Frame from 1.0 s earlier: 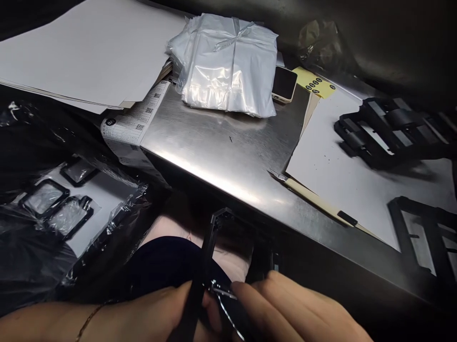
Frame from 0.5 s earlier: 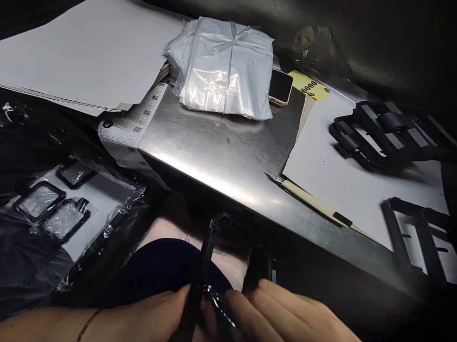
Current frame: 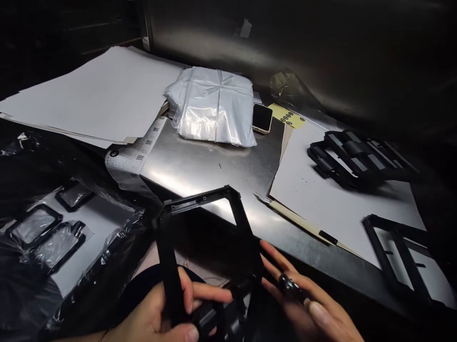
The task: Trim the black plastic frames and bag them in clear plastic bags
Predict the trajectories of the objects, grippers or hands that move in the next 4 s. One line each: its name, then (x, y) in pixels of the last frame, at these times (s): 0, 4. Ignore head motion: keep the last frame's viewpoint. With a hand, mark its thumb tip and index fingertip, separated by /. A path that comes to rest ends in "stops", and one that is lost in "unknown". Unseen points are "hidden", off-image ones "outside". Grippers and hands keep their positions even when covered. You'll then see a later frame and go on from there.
black plastic frame: (208, 261) (215, 278)
metal nail clipper: (294, 290) (278, 330)
left hand: (199, 330)/(191, 311) (168, 301)/(192, 299)
right hand: (300, 297)/(273, 274) (297, 341)/(274, 321)

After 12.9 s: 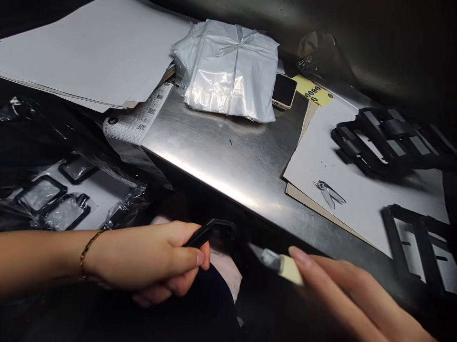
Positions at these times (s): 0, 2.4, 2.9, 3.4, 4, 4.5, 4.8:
black plastic frame: (204, 237) (187, 255) (160, 228) (138, 205) (176, 271) (154, 260) (172, 281)
cream-handled craft knife: (287, 267) (296, 187) stops
clear plastic bag: hidden hidden (224, 63) (248, 84) (219, 221) (190, 260) (210, 244)
right hand: (303, 271)/(288, 236) (218, 265)/(222, 261) (235, 98)/(236, 92) (246, 108)/(240, 122) (169, 272)/(175, 265) (223, 254)/(219, 252) (221, 224)/(217, 234)

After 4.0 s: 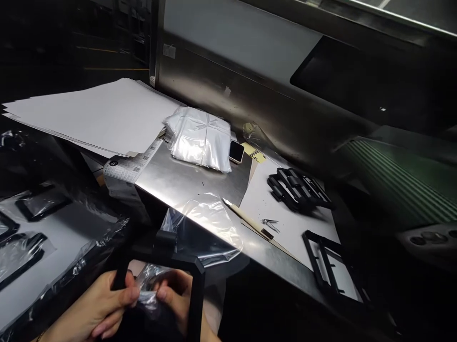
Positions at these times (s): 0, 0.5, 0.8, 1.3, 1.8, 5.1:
black plastic frame: (159, 294) (136, 289) (150, 316) (164, 309) (168, 266) hidden
clear plastic bag: (196, 242) (172, 282) (189, 268) (183, 293) (170, 263) hidden
left hand: (146, 279)/(131, 297) (121, 273)/(117, 283) (144, 269)/(145, 246) (148, 269)/(144, 283) (148, 248)/(141, 267) unknown
right hand: (154, 291)/(157, 292) (199, 280)/(196, 280) (197, 251)/(194, 262) outside (189, 253)/(186, 257) (311, 196)/(315, 191)

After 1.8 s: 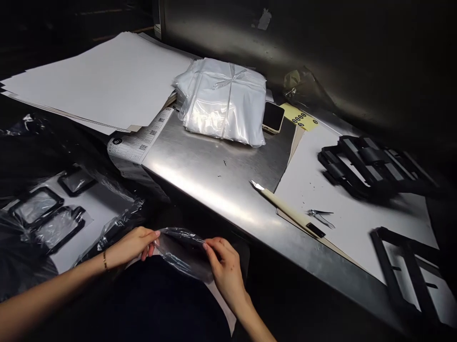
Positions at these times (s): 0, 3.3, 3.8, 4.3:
black plastic frame: hidden (444, 140) (233, 246) (219, 274)
right hand: (206, 244)/(202, 246) (406, 178)/(416, 169) unknown

